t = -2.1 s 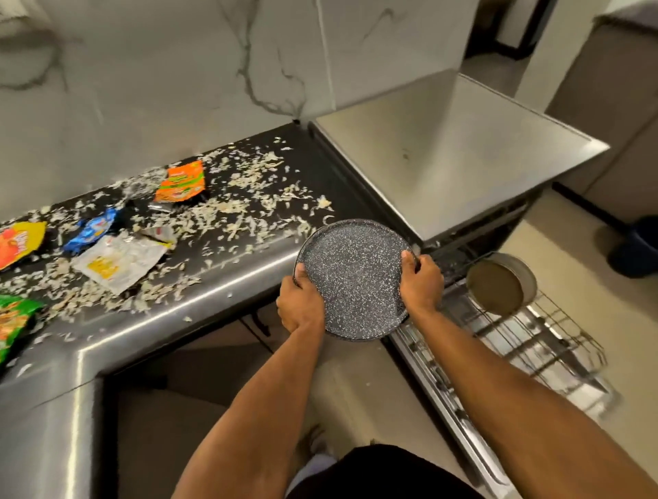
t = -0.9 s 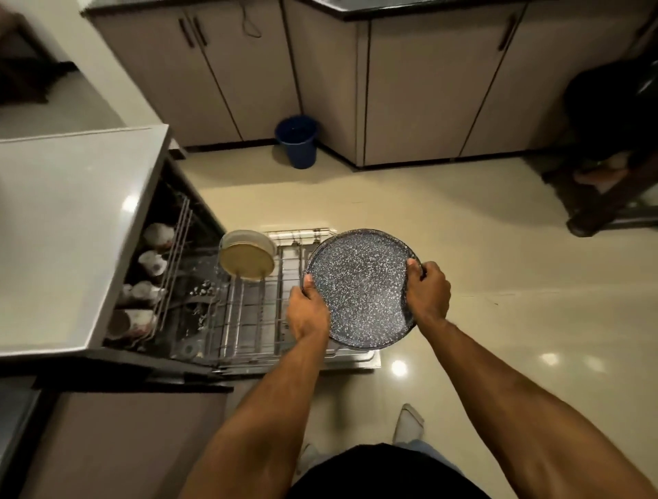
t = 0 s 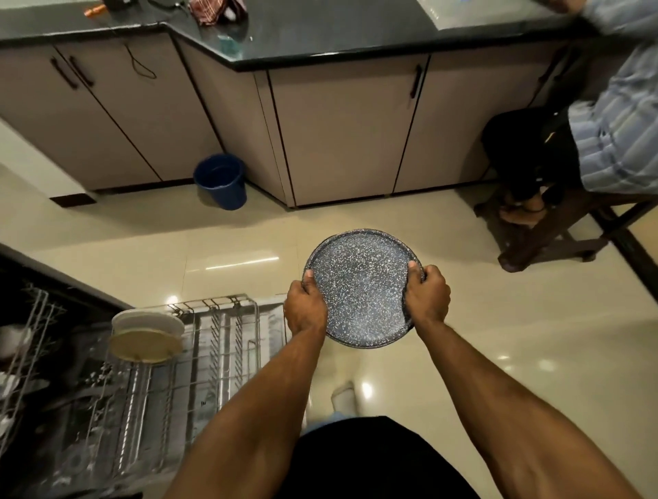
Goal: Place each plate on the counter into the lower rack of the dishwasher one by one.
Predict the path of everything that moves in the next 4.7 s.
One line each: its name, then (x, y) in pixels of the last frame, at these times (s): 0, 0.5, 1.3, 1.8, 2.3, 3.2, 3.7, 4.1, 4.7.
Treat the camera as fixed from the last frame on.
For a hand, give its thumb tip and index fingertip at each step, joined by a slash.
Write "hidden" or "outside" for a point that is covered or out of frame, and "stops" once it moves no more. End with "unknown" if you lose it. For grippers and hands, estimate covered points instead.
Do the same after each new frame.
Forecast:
dark speckled plate: (363, 288) (350, 227) (278, 188) (223, 190) (170, 221) (136, 322) (168, 338) (169, 349) (164, 353)
left hand: (306, 271)/(312, 293) (307, 191)/(314, 210) (235, 149)/(248, 169) (170, 154)/(189, 170) (120, 183)/(144, 195) (103, 305)/(121, 303) (139, 340)/(143, 332) (160, 353)/(160, 346) (157, 355)/(159, 356)
right hand: (416, 261)/(418, 281) (394, 171)/(399, 188) (293, 109)/(301, 121) (213, 105)/(226, 117) (132, 131)/(146, 140) (34, 268)/(52, 266) (69, 323)/(78, 318) (89, 342)/(89, 341) (94, 358)/(99, 356)

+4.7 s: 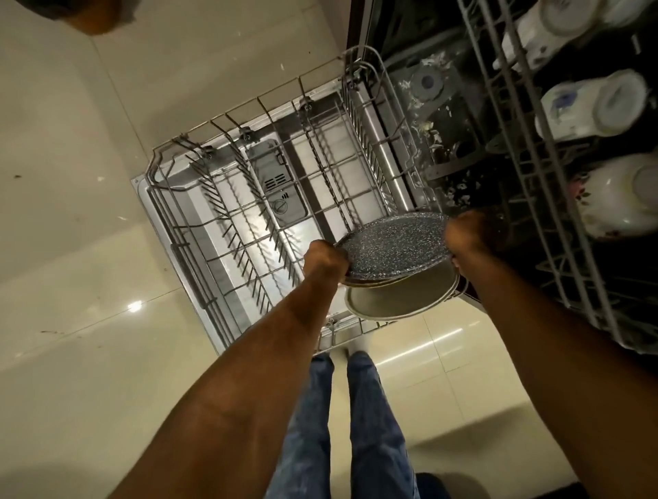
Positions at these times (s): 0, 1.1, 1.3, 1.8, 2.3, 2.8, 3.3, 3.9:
dark speckled plate: (395, 246) (385, 235) (382, 233) (370, 232) (360, 228) (360, 228) (360, 228) hidden
left hand: (340, 257)/(341, 255) (355, 241)/(348, 236) (359, 249)/(352, 247) (343, 262)/(330, 235) (289, 331)/(255, 214) unknown
right hand: (451, 223)/(452, 227) (418, 229)/(429, 219) (410, 234)/(422, 220) (395, 241)/(414, 209) (379, 363)/(430, 243) unknown

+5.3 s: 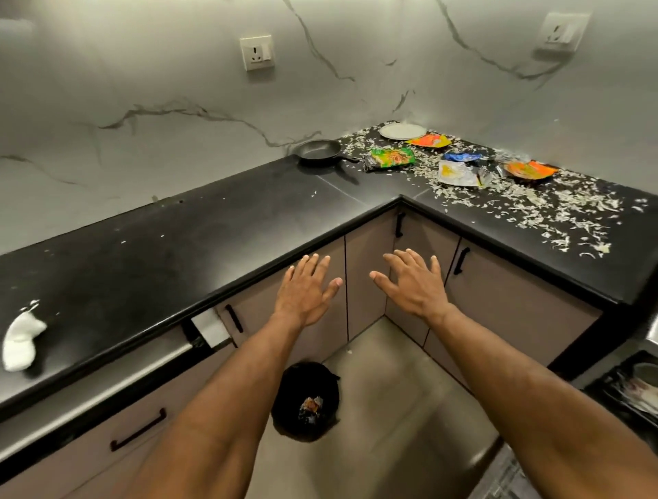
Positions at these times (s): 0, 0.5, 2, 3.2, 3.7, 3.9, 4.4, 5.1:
white plate: (402, 131) (402, 131) (402, 131) (404, 131) (412, 133) (414, 137) (427, 155) (474, 198)
left hand: (337, 279)/(325, 254) (373, 209)/(365, 193) (390, 131)/(384, 128) (385, 118)/(382, 123) (392, 120)/(388, 123) (392, 121)/(391, 129) (402, 134)/(401, 147) (448, 167)/(443, 182)
right hand: (374, 272)/(386, 254) (404, 207)/(414, 197) (414, 125)/(420, 126) (424, 117)/(428, 123) (434, 121)/(432, 124) (438, 124)/(436, 130) (458, 140)/(455, 148) (518, 184)/(513, 194)

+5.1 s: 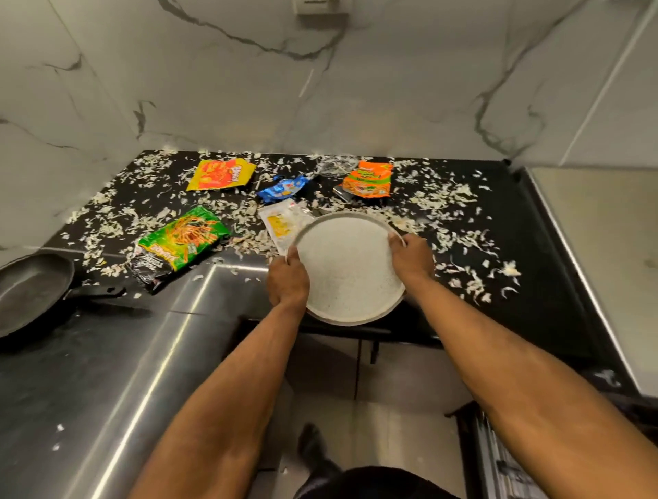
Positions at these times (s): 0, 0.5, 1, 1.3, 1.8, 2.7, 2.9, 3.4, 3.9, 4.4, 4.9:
white plate: (347, 269) (451, 327) (551, 447) outside outside hidden hidden hidden hidden outside outside
left hand: (289, 243)/(291, 260) (392, 283)/(388, 299) (495, 365)/(484, 390) (600, 459)/(573, 474) outside unknown
right hand: (394, 231)/(397, 250) (516, 302)/(518, 326) (654, 470)/(637, 487) outside outside unknown

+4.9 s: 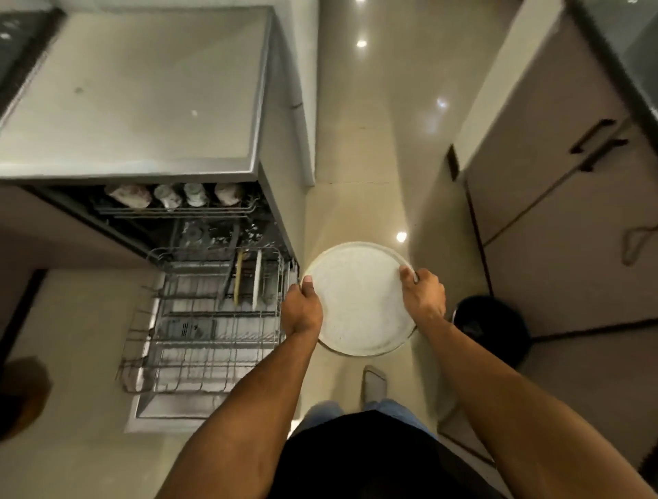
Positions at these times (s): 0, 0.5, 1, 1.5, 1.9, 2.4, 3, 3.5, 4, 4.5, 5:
white plate: (360, 298) (279, 273) (214, 264) (227, 284) (231, 279) (235, 273) (233, 275) (225, 274) (204, 274) (197, 279) (197, 279)
left hand: (305, 274)/(306, 290) (218, 278)/(230, 294) (152, 283)/(170, 293) (185, 310)/(196, 312) (199, 303)/(206, 307) (211, 300)/(217, 303) (211, 297)/(217, 300) (206, 298)/(211, 303) (198, 284)/(200, 292) (178, 275)/(165, 282) (132, 317)/(105, 325)
right hand: (406, 264)/(409, 284) (295, 224)/(306, 238) (212, 215)/(227, 218) (218, 248)/(230, 249) (232, 248)/(239, 250) (230, 244)/(237, 239) (229, 243)/(234, 237) (221, 250)/(225, 246) (202, 258)/(204, 251) (183, 255)/(184, 243) (154, 290)/(150, 274)

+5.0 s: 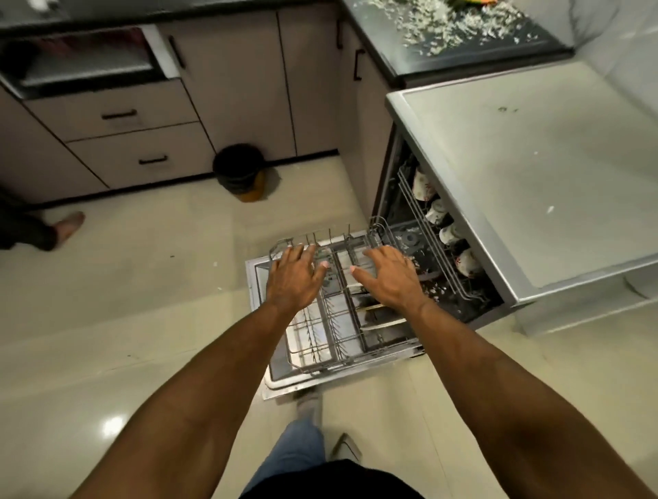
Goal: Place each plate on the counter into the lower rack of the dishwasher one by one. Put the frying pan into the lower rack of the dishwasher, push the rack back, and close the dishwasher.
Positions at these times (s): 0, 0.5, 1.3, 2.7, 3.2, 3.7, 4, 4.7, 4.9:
left hand: (324, 260)/(312, 242) (201, 250)/(193, 231) (103, 134)/(100, 117) (232, 4)/outside outside outside outside outside outside
right hand: (352, 266)/(363, 252) (230, 246)/(250, 226) (138, 136)/(162, 123) (247, 5)/(265, 5) outside outside outside outside outside

